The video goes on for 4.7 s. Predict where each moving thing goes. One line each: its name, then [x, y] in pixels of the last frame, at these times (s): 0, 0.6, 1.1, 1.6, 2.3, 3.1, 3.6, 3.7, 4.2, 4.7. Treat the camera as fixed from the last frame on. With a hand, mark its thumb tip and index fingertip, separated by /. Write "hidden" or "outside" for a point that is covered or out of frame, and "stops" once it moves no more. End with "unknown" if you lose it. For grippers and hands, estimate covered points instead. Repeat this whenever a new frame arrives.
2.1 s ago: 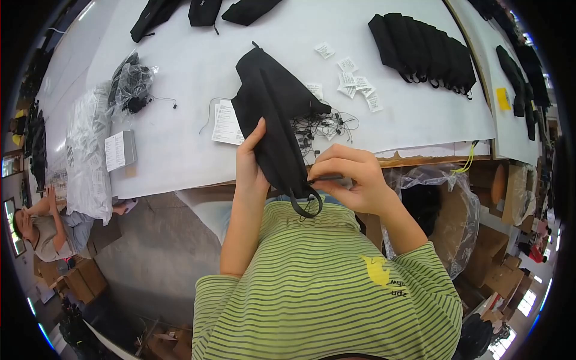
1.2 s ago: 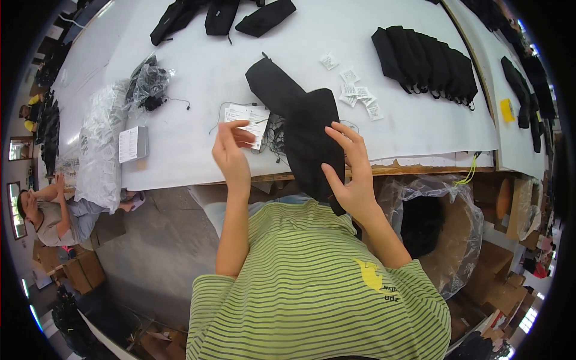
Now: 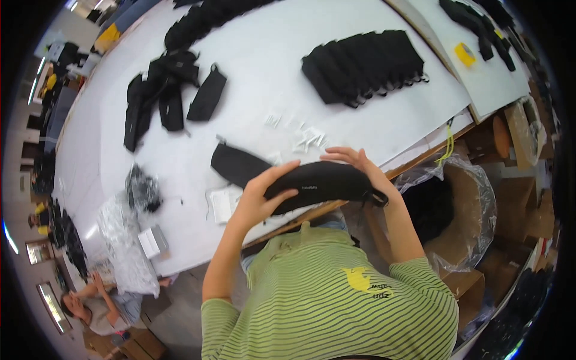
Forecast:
black zip pouch: [324, 184] [404, 78] [319, 80] [323, 77] [271, 72] hidden hidden hidden hidden hidden
stacked row of black pouches: [364, 66] [364, 66] [369, 69] [364, 68] [310, 61] [197, 17] [190, 17] [192, 17] stops
loose pile of black pouches: [169, 88] [169, 88] [169, 88] [169, 88] [169, 88] [169, 88] [174, 93] [179, 94] [221, 106] [231, 109]
black zip pouch: [134, 112] [134, 112] [134, 112] [134, 112] [134, 112] [134, 112] [133, 132] [136, 132] [133, 128] [139, 131]
left hand: [295, 191]/[296, 161] [312, 94]/[309, 96] [322, 92]/[305, 96] [353, 78]/[319, 77] [291, 75]/[258, 71] [174, 28]/[171, 36] [162, 82]/[154, 87] [166, 88]/[162, 88] [217, 89]/[212, 84] [160, 110]/[153, 108]
right hand: [362, 148]/[329, 149] [423, 83]/[422, 77] [416, 65]/[424, 58] [392, 74]/[395, 65] [340, 63]/[338, 59] [203, 9]/outside [200, 0]/outside outside [246, 71]/[249, 60] [343, 104]/[342, 88]

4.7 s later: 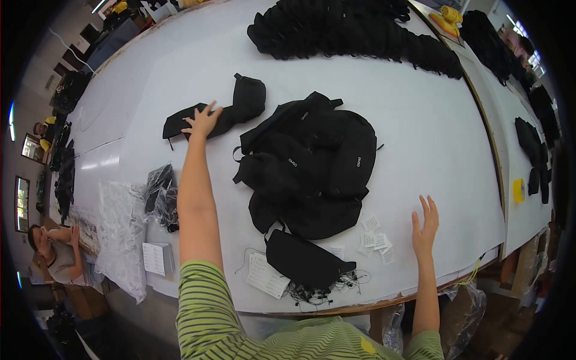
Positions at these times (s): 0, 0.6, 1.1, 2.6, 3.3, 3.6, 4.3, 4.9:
black zip pouch: [187, 121] [220, 120] [224, 132] stops
black and white hang tag: [268, 275] [268, 275] [268, 275] [267, 274] [278, 325] [289, 334] [304, 354] [323, 348]
black tag string: hidden hidden hidden [382, 265] [325, 310] [308, 319] [315, 326] [332, 311]
left hand: [221, 109]/[213, 101] [247, 127]/[247, 108] [318, 301]/[342, 285] [271, 277]/[242, 256] [287, 310]/[270, 290] [294, 315]/[294, 310] [302, 328]/[308, 323] [331, 312]/[328, 310]
right hand: [416, 214]/[422, 198] [414, 222]/[421, 208] [385, 260]/[391, 251] [387, 270]/[396, 252] [328, 306]/[330, 288] [310, 320]/[314, 308] [320, 326]/[323, 321] [339, 313]/[334, 312]

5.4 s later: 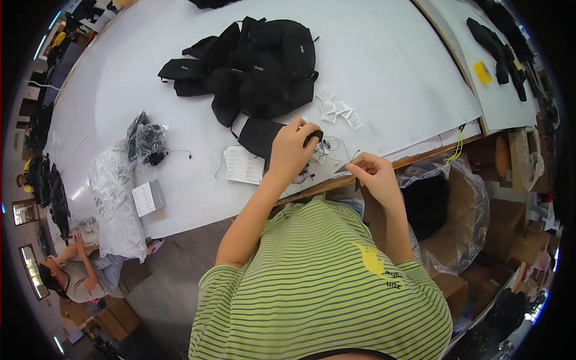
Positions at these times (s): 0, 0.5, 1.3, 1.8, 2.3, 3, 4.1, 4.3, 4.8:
black zip pouch: [270, 138] [259, 157] [253, 163] [254, 163] [262, 158] [268, 160] [284, 184] [284, 187] [282, 190]
black and white hang tag: [357, 183] [333, 191] [281, 207] [283, 210] [281, 208] [301, 183] hidden hidden hidden
black tag string: [348, 162] [276, 187] [283, 179] [285, 184] [284, 184] hidden hidden hidden hidden
left hand: [315, 140]/[316, 132] [268, 194]/[265, 190] [278, 190]/[280, 190] [283, 190]/[282, 190] [286, 192]/[276, 190] [301, 204]/[296, 199] [277, 199]/[286, 188] [278, 202]/[288, 194] [274, 203]/[282, 196]
right hand: [347, 166]/[349, 170] [277, 191]/[278, 185] [290, 174]/[293, 166] [286, 178]/[290, 180] [284, 187]/[293, 187] [291, 161]/[287, 170] [302, 187]/[299, 172] [298, 190]/[294, 177] [293, 191]/[288, 180]

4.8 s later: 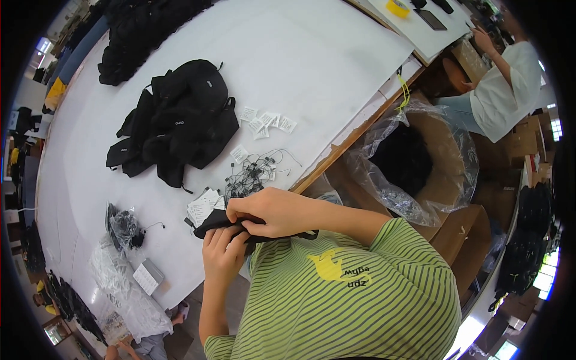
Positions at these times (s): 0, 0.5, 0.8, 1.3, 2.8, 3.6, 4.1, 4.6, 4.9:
black zip pouch: [243, 227] [238, 229] [242, 231] [249, 236] [267, 247] [268, 220] [266, 220] [249, 190] [210, 205]
small white desiccant packet: [239, 154] [239, 154] [239, 154] [239, 154] [239, 154] [239, 154] [237, 154] [249, 185] hidden
left hand: [242, 241]/[244, 232] [243, 240]/[243, 231] [247, 242]/[244, 231] [253, 249]/[249, 238] [262, 263]/[261, 258] [269, 235]/[266, 226] [238, 156]/[230, 147] [236, 196]/[207, 174] [218, 216]/[221, 198]
right hand: [247, 226]/[238, 219] [249, 228]/[240, 219] [251, 228]/[243, 220] [251, 227]/[242, 219] [270, 157]/[273, 172] [285, 226]/[296, 212] [297, 229]/[297, 219] [286, 200]/[283, 191] [248, 215]/[246, 204]

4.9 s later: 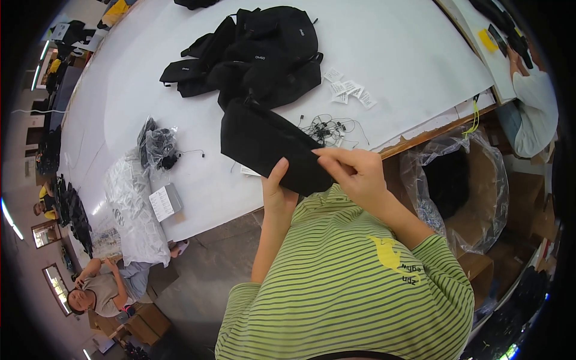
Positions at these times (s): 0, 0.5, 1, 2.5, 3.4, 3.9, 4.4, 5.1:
black zip pouch: [275, 147] [303, 163] [311, 169] [264, 159] [289, 154] [290, 156] [304, 163] [310, 183]
left hand: [278, 160]/[284, 145] [315, 180]/[306, 154] [315, 178]/[316, 161] [224, 102]/[243, 108] [274, 183]/[248, 145] [263, 176]/[253, 157] [268, 180]/[267, 166] [266, 190]/[270, 177]
right hand: [315, 170]/[316, 158] [327, 133]/[313, 129] [330, 125]/[333, 118] [301, 196]/[299, 192] [336, 123]/[332, 125] [321, 154]/[319, 126] [330, 143]/[335, 141] [337, 171]/[331, 153]

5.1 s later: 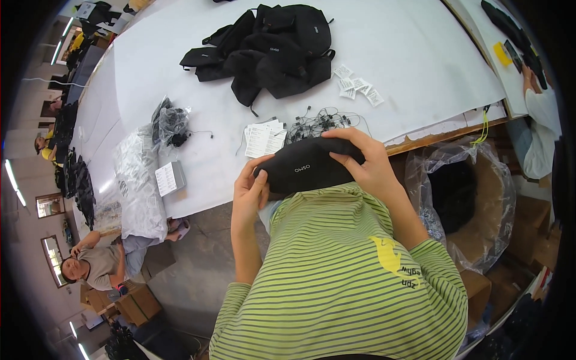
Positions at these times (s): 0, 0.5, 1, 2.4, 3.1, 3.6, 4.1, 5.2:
black zip pouch: [308, 166] [314, 186] [317, 206] [319, 219] [320, 220] [318, 217] stops
left hand: [265, 169]/[271, 159] [312, 172]/[308, 162] [311, 183]/[308, 182] [313, 202]/[311, 195] [314, 207]/[313, 202] [305, 198]/[306, 195] [310, 198]/[308, 189] [306, 208]/[308, 201]
right hand: [335, 155]/[329, 137] [328, 168]/[329, 159] [326, 180]/[330, 177] [327, 192]/[332, 190] [327, 198]/[328, 194] [327, 197]/[327, 193] [327, 190]/[324, 182] [325, 199]/[326, 193]

